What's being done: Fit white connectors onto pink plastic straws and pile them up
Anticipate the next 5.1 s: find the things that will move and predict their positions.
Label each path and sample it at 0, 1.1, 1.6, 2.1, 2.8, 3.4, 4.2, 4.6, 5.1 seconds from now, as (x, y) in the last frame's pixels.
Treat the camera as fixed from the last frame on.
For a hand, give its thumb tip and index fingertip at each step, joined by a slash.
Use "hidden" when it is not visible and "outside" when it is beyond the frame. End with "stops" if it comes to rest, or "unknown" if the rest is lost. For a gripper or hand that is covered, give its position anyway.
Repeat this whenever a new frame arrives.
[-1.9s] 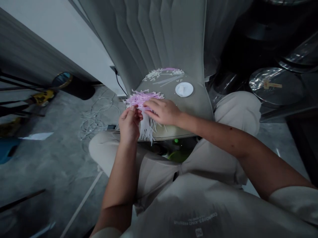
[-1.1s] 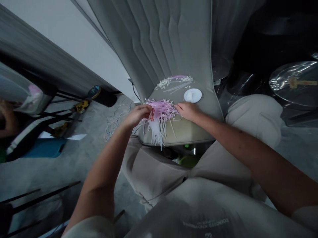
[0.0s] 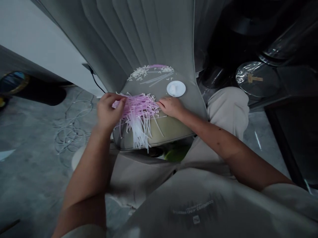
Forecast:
grey padded chair: (152, 66) (152, 66) (152, 66) (152, 66) (148, 65) (148, 65) (149, 62) (157, 60) (157, 60)
left hand: (125, 99)/(125, 98) (85, 104)/(89, 105) (85, 106)/(83, 106) (100, 94)/(97, 94) (112, 73)/(107, 71) (112, 75)/(105, 72) (152, 81)/(151, 82) (151, 81)/(150, 83) (140, 66)/(140, 65)

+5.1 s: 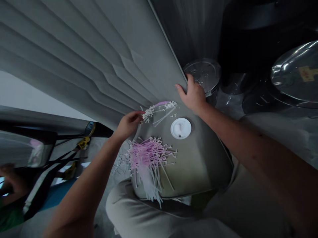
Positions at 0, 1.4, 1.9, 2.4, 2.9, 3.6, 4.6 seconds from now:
translucent plastic straw: hidden hidden hidden hidden hidden (122, 133) (190, 162)
left hand: (142, 117)/(144, 113) (147, 123)/(146, 124) (149, 123)/(147, 125) (150, 122)/(147, 125) (144, 119)/(144, 120) (119, 145)/(121, 145) (191, 173)/(192, 172)
right hand: (177, 86)/(184, 76) (177, 85)/(185, 76) (177, 86)/(186, 76) (177, 85)/(186, 76) (174, 89)/(184, 76) (178, 87)/(184, 77) (169, 148)/(166, 140)

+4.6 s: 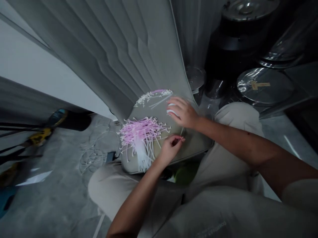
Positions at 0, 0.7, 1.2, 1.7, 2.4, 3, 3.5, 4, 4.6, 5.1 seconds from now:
translucent plastic straw: (182, 132) (176, 133) (177, 132) (176, 127) (159, 122) (165, 132) (166, 129) (164, 120) (167, 129) (169, 129)
small white connector: hidden hidden hidden hidden hidden hidden hidden (155, 148) (162, 143) (160, 143)
left hand: (183, 140)/(183, 141) (175, 140)/(177, 141) (175, 140)/(176, 142) (173, 142)/(174, 142) (164, 137)/(165, 138) (169, 141)/(170, 141) (160, 145)/(163, 142) (157, 150)/(161, 147) (162, 144)/(167, 147) (162, 144)/(166, 145)
right hand: (169, 112)/(166, 110) (179, 129)/(176, 131) (182, 129)/(183, 128) (178, 119)/(179, 118) (164, 125)/(166, 125) (164, 131)/(166, 130) (169, 126)/(168, 126) (167, 124)/(169, 124) (160, 137)/(163, 135) (162, 141)/(162, 139)

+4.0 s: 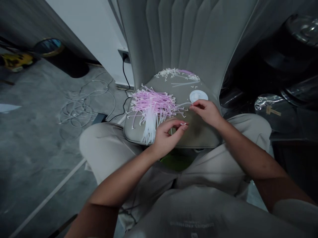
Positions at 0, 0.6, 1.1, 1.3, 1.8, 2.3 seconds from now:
translucent plastic straw: (185, 104) (193, 112) (195, 113) (202, 109) (193, 109) (188, 108)
small white connector: (185, 124) (186, 123) (185, 122) (185, 123) (185, 121) (192, 122)
right hand: (190, 108)/(191, 109) (188, 116)/(188, 116) (187, 121)/(186, 119) (186, 122)/(185, 121) (185, 120)/(186, 120) (189, 115)/(193, 118)

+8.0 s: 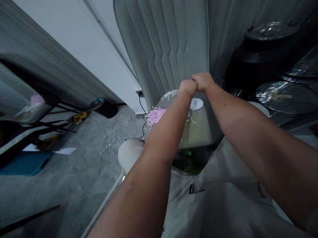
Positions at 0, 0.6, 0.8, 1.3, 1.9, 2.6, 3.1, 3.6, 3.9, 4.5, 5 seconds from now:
translucent plastic straw: (191, 118) (191, 118) (191, 118) (191, 118) (191, 118) (191, 111) (191, 114) (194, 113) (201, 106) (205, 105) (200, 111)
right hand: (193, 85)/(193, 82) (191, 90)/(192, 84) (189, 93)/(193, 89) (197, 114)/(196, 113) (196, 109)/(196, 110) (192, 120)/(195, 119) (189, 117)/(192, 117) (184, 117)/(189, 116) (188, 107)/(193, 109) (188, 112)/(191, 113) (186, 114)/(190, 116)

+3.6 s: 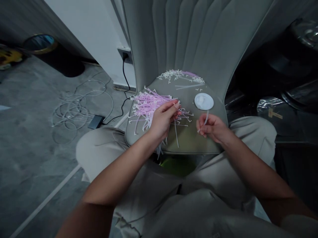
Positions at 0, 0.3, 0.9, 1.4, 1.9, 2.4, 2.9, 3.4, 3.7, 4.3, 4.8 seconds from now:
translucent plastic straw: (206, 119) (221, 113) (226, 112) (215, 118) (247, 108) outside (245, 91) (237, 85) (249, 92) (277, 105) (271, 105)
small white connector: hidden hidden (199, 126) (195, 125) hidden hidden hidden hidden (192, 102) (205, 111) (201, 109)
left hand: (179, 105)/(178, 101) (186, 109)/(186, 107) (199, 127)/(195, 130) (196, 125)/(193, 132) (195, 123)/(192, 134) (228, 109)/(221, 129) (212, 107)/(207, 119) (204, 100)/(199, 113) (188, 93)/(189, 111) (201, 105)/(202, 122) (198, 103)/(199, 119)
right hand: (201, 129)/(203, 126) (210, 116)/(212, 118) (204, 120)/(205, 121) (200, 122)/(203, 124) (213, 116)/(212, 121) (262, 72)/(245, 92) (209, 82)/(206, 95) (198, 82)/(200, 90) (206, 90)/(204, 98) (216, 105)/(214, 112) (209, 107)/(214, 113)

